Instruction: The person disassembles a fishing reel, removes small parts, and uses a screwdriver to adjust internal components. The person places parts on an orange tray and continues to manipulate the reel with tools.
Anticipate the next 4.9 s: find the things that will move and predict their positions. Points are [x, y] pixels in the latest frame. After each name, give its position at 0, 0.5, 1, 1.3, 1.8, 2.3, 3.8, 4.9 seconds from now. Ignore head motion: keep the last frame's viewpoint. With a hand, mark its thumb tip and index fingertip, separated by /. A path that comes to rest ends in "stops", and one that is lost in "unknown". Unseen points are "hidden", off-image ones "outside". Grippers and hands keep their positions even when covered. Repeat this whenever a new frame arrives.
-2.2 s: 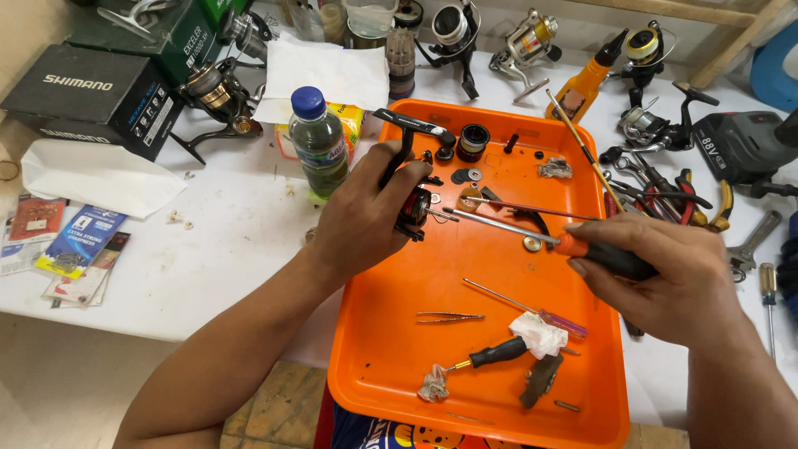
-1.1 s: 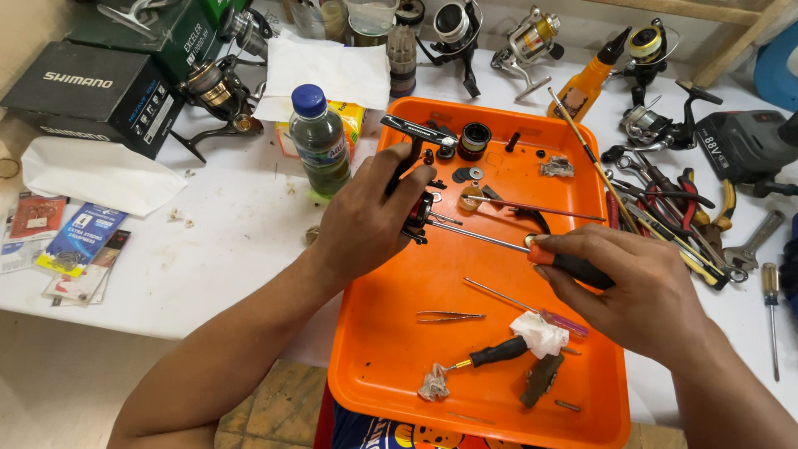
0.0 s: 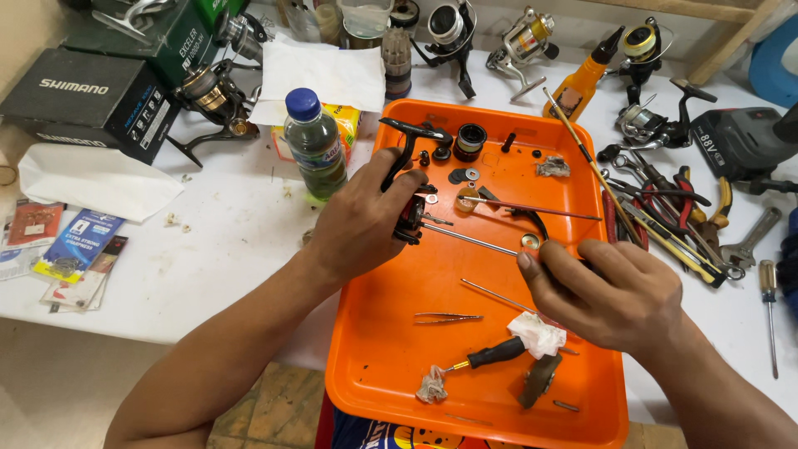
long screwdriver with black and orange handle: [524, 256] [526, 258] [524, 259] [523, 256] [521, 257] [523, 258] [544, 251] [526, 245]
left hand: [399, 200]/[420, 178] [405, 195]/[421, 178] [406, 195]/[423, 181] [402, 200]/[424, 183] [396, 201]/[422, 184] [399, 201]/[421, 184] [420, 214]/[425, 188] [402, 187]/[417, 177]
right hand: [522, 257]/[544, 280] [533, 273]/[531, 256] [533, 276]/[530, 257] [523, 264]/[529, 259] [523, 267]/[528, 259] [530, 261]/[529, 262] [566, 270]/[556, 242] [544, 263]/[542, 241]

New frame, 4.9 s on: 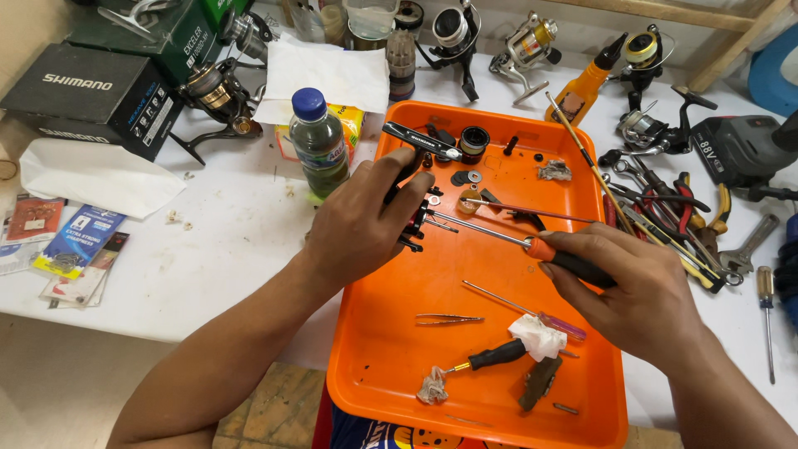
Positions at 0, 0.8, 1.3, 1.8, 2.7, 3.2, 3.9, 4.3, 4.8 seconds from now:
left hand: [408, 187]/[424, 177] [406, 184]/[423, 173] [412, 191]/[430, 181] [411, 187]/[429, 183] [409, 190]/[427, 176] [395, 200]/[421, 166] [395, 186]/[415, 165] [402, 181]/[418, 165] [405, 187]/[422, 165]
right hand: [549, 265]/[547, 243] [557, 271]/[540, 251] [549, 272]/[537, 247] [539, 258]/[538, 248] [545, 242]/[550, 247] [560, 271]/[551, 237] [557, 278]/[547, 244] [554, 273]/[544, 246] [553, 280]/[538, 249]

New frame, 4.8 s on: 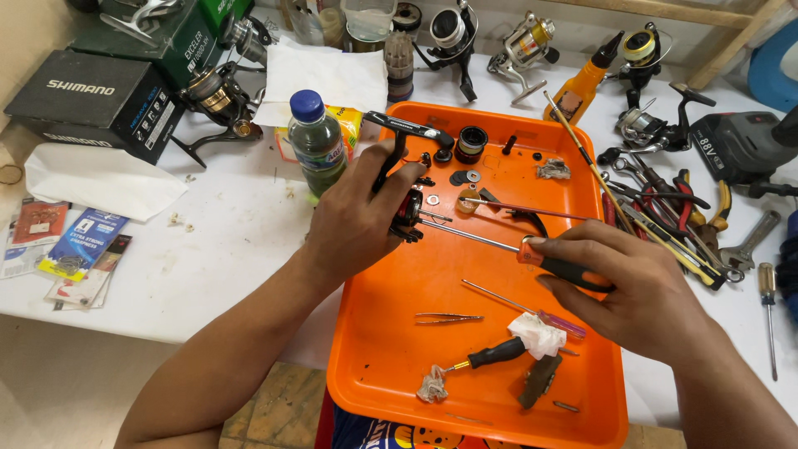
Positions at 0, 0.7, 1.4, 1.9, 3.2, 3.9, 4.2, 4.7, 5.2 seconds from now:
left hand: [402, 187]/[418, 164] [403, 191]/[419, 174] [399, 188]/[414, 167] [403, 188]/[418, 175] [404, 191]/[421, 178] stops
right hand: [549, 277]/[534, 247] [539, 270]/[526, 251] [540, 280]/[530, 243] [535, 277]/[523, 249] [539, 274]/[526, 261] [535, 277]/[517, 260] [538, 268]/[525, 260] [533, 284]/[523, 258] [525, 258]/[526, 264]

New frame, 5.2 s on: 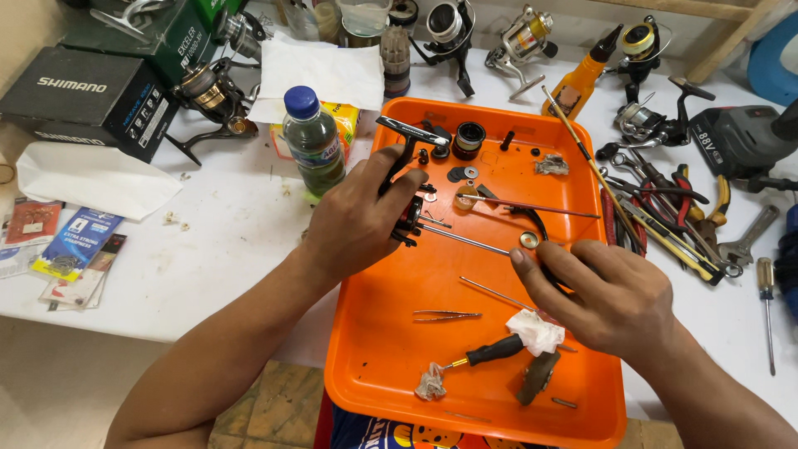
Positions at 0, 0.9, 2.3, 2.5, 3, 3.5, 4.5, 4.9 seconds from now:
black and red fishing reel body: [404, 207] [410, 209] [408, 209] [411, 210] [412, 215] [399, 211] [423, 241] [441, 256]
long screwdriver with black and orange handle: [517, 256] [523, 254] [523, 256] [520, 265] [518, 253] [523, 248] [497, 272] hidden
small screwdriver with black and yellow handle: [483, 354] [483, 354] [483, 354] [483, 354] [483, 354] [483, 354] [523, 302] [518, 281]
left hand: [402, 189]/[419, 176] [407, 195]/[424, 179] [404, 193]/[421, 177] [409, 194]/[424, 179] [411, 204]/[428, 188] [418, 216]/[426, 180] [436, 230]/[453, 214] [447, 231]/[469, 224]
right hand: [523, 254]/[524, 261] [522, 246]/[534, 269] [518, 262]/[526, 242] [518, 276]/[517, 256] [536, 242]/[511, 237] [524, 260]/[520, 246] [514, 318]/[517, 301] [517, 290]/[515, 283]

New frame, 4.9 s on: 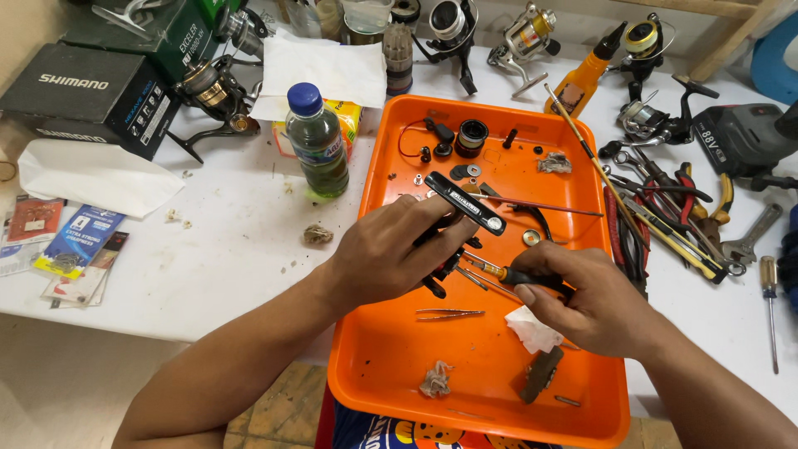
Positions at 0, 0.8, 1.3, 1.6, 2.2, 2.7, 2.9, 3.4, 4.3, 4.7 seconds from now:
black and red fishing reel body: [445, 252] [442, 247] [446, 247] [444, 245] [445, 242] [444, 241] stops
small screwdriver with black and yellow handle: [521, 278] [515, 276] [512, 277] [509, 272] [512, 269] [510, 267] [512, 265] [510, 263] stops
left hand: [451, 227]/[472, 220] [458, 239]/[472, 220] [461, 224]/[474, 218] [456, 220]/[469, 214] [452, 217]/[465, 213] [445, 216]/[462, 212] [447, 215]/[464, 213] [442, 216]/[460, 209] stops
right hand: [521, 287]/[518, 280] [514, 284]/[505, 264] [522, 263]/[500, 280] [506, 271]/[494, 266] [522, 265]/[499, 257] [517, 257]/[489, 250] [504, 270]/[494, 254] [531, 263]/[510, 239] [549, 245]/[523, 218] [521, 276]/[523, 213]

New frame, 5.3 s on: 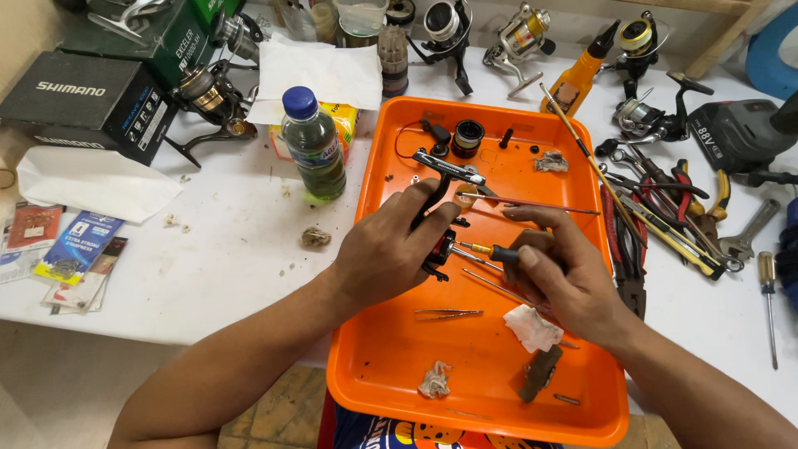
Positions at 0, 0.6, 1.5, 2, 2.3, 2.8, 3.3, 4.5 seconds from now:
black and red fishing reel body: [435, 238] [441, 247] [441, 247] [422, 220] [422, 220] [418, 217] [411, 211] [372, 209]
small screwdriver with black and yellow handle: [506, 256] [510, 272] [511, 273] [514, 286] [511, 280] [499, 279] [557, 234] hidden
left hand: [441, 220]/[453, 209] [439, 221]/[465, 212] [444, 228]/[465, 213] [438, 221]/[444, 193] [439, 218]/[445, 193] [431, 214]/[440, 190] [416, 211]/[428, 175] [394, 198]/[398, 161]
right hand: [524, 250]/[504, 215] [495, 276]/[480, 237] [498, 278]/[477, 248] [508, 290]/[503, 277] [497, 284]/[497, 271] [491, 284]/[488, 271] [546, 244]/[545, 229] [392, 241]/[398, 237]

